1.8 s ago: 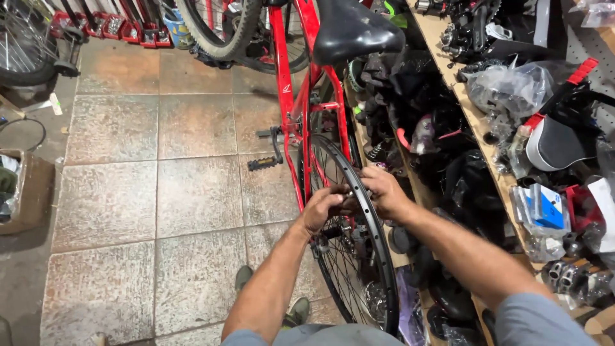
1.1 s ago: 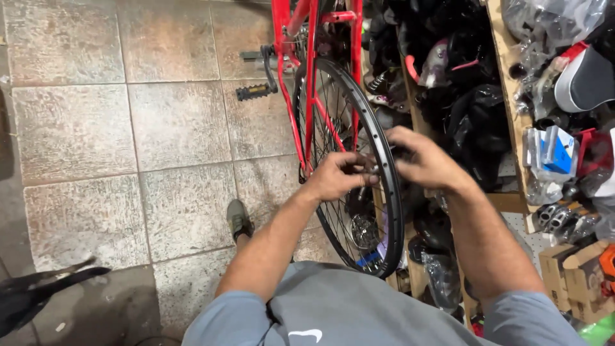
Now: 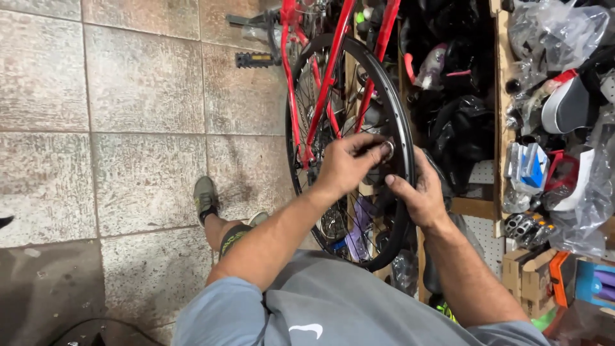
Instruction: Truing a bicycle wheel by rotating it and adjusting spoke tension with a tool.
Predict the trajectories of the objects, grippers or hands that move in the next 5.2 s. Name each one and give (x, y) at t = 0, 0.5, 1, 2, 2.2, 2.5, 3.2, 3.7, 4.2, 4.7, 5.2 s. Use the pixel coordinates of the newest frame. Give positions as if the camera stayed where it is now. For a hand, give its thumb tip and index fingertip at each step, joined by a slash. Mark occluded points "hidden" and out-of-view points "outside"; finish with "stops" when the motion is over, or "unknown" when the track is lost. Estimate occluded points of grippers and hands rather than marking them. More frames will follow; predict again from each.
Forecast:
black tireless bicycle wheel: (350, 156) (355, 156) (355, 154) (350, 154) (350, 154) (350, 156) (358, 168) (357, 170) (361, 172) (362, 173) (357, 164)
round silver spoke wrench: (387, 150) (385, 151) (380, 140) (374, 115) (370, 115) (372, 112) (368, 111) (375, 120) (371, 112) (365, 126) (376, 141)
left hand: (387, 154)/(384, 143) (386, 167)/(386, 163) (379, 153)/(388, 145) (376, 126)/(371, 104) (376, 125)/(366, 105) (385, 123)/(368, 107) (359, 120)/(371, 115) (372, 130)/(375, 119) (379, 116)/(374, 113) (363, 124)/(369, 120) (379, 152)/(376, 141)
right hand: (383, 177)/(392, 147) (376, 181)/(392, 132) (380, 181)/(390, 156) (375, 157)/(376, 119) (375, 155)/(375, 119) (377, 155)/(377, 129) (374, 159)/(378, 123) (376, 166)/(387, 112) (408, 129)/(395, 110) (379, 133)/(375, 117) (375, 153)/(383, 141)

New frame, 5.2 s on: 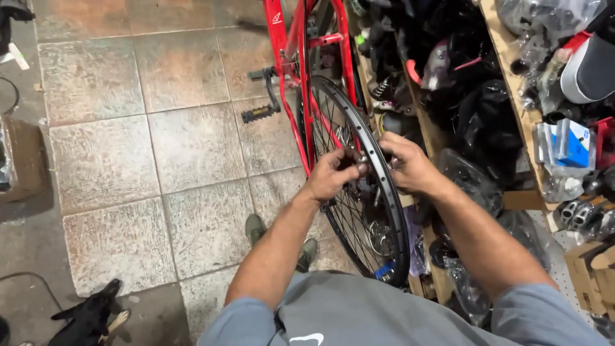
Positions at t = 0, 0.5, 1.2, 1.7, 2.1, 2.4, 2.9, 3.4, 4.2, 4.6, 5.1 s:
black tireless bicycle wheel: (354, 185) (338, 181) (341, 179) (344, 180) (346, 180) (338, 177) (337, 177) (345, 177) stops
round silver spoke wrench: (361, 161) (354, 150) (364, 152) (357, 151) (365, 171) (343, 147) (355, 139) (357, 149) (357, 175) (355, 156) (362, 160)
left hand: (366, 170)/(363, 161) (351, 153)/(347, 142) (362, 168)/(356, 163) (363, 157)/(363, 153) (366, 184)/(364, 174) (354, 160)/(337, 146) (367, 147)/(357, 138) (353, 159)/(355, 144) (366, 188)/(356, 181) (356, 170)/(351, 150) (371, 167)/(356, 158)
right hand: (369, 171)/(374, 157) (359, 183)/(355, 157) (354, 187)/(362, 133) (367, 197)/(367, 154) (374, 198)/(382, 155) (356, 176)/(351, 142) (361, 175)/(357, 144) (358, 189)/(361, 134) (376, 203)/(376, 171) (354, 191)/(360, 170) (362, 192)/(364, 173)

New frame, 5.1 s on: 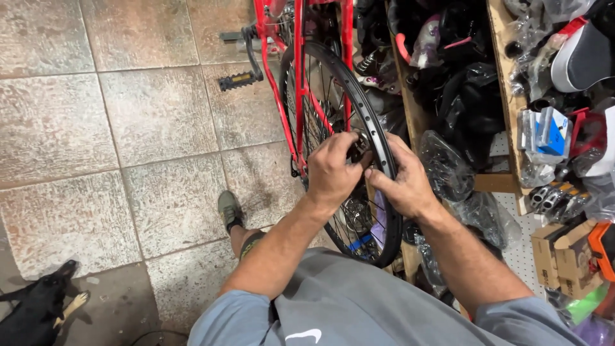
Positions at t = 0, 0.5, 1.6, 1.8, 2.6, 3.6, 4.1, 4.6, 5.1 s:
black tireless bicycle wheel: (341, 157) (349, 160) (363, 165) (359, 163) (332, 156) (329, 151) (328, 155) (331, 155) (334, 154)
round silver spoke wrench: (361, 142) (362, 150) (341, 148) (338, 141) (359, 145) (361, 132) (359, 137) (362, 133) (351, 161)
left hand: (370, 150)/(356, 140) (364, 160)/(365, 148) (353, 161)/(342, 153) (345, 153)/(336, 144) (368, 155)/(357, 138) (355, 148)/(361, 134) (358, 147)/(357, 125) (366, 143)/(357, 130) (353, 175)/(349, 158)
right hand: (363, 177)/(365, 157) (364, 189)/(368, 135) (365, 190)/(369, 149) (363, 184)/(369, 136) (369, 172)/(372, 155) (364, 160)/(372, 133) (365, 164)/(378, 130) (360, 160)/(378, 121) (387, 171)/(387, 136)

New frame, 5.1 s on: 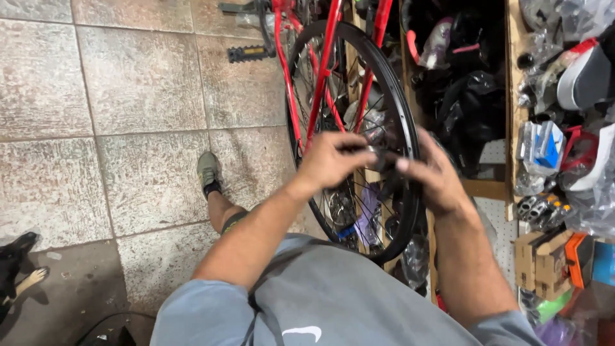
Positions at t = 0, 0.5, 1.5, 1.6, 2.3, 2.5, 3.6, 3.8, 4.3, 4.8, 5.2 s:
round silver spoke wrench: (372, 153) (376, 111) (376, 118) (379, 126) (387, 180) (371, 138) (379, 140) (383, 159) (368, 148) (374, 111) (376, 115)
left hand: (373, 168)/(369, 150) (374, 108)/(374, 102) (383, 122)/(372, 122) (377, 136)/(376, 131) (382, 191)/(380, 181) (371, 141)/(371, 127) (370, 147)/(375, 141) (379, 164)/(381, 157) (368, 156)/(366, 141) (369, 106)/(369, 101) (380, 126)/(374, 114)
right hand: (409, 167)/(409, 132) (369, 149)/(374, 131) (382, 153)/(390, 109) (383, 161)/(391, 115) (384, 152)/(387, 122) (380, 160)/(388, 137) (382, 168)/(394, 127) (379, 186)/(391, 151) (383, 153)/(388, 111) (380, 166)/(387, 120) (380, 162)/(387, 116)

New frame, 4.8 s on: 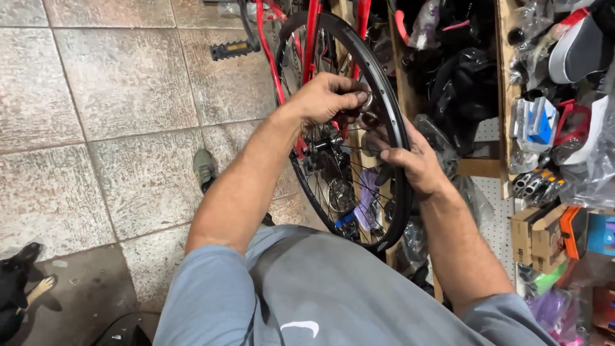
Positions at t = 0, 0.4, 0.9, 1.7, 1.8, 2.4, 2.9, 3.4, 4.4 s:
round silver spoke wrench: (366, 99) (368, 103) (384, 141) (373, 119) (374, 120) (372, 119) (359, 124) (368, 108) (347, 114)
left hand: (361, 95)/(361, 89) (373, 115)/(366, 102) (382, 154)/(380, 143) (371, 116)/(373, 102) (371, 121)/(372, 106) (375, 125)/(365, 121) (361, 134)/(358, 116) (368, 106)/(365, 99) (346, 119)/(345, 104)
right hand: (375, 156)/(380, 108) (375, 151)/(379, 104) (392, 172)/(403, 116) (373, 160)/(379, 129) (376, 162)/(378, 125) (376, 161)/(389, 111) (367, 147)/(368, 101) (376, 160)/(383, 106) (392, 115)/(386, 69)

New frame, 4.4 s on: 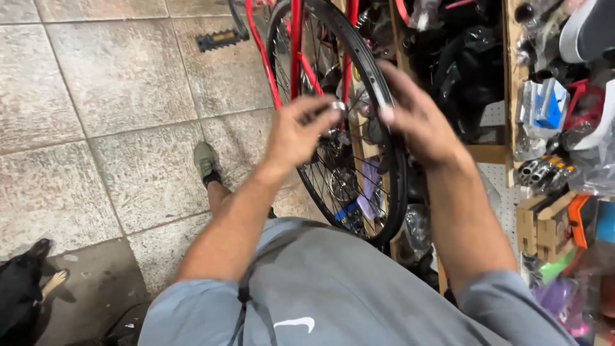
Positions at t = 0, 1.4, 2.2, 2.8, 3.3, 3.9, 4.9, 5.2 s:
round silver spoke wrench: (338, 109) (359, 92) (357, 95) (354, 135) (354, 158) (366, 120) (349, 111) (357, 97)
left hand: (337, 114)/(337, 97) (351, 92)/(355, 81) (353, 106)/(350, 92) (373, 164)/(362, 156) (360, 167)/(356, 164) (365, 115)/(365, 101) (344, 120)/(346, 103) (353, 92)/(356, 82)
right hand: (381, 112)/(379, 59) (364, 138)/(376, 79) (365, 140)/(369, 84) (355, 140)/(362, 96) (353, 136)/(359, 115) (365, 152)/(372, 130) (381, 161)/(384, 108) (359, 142)/(360, 107)

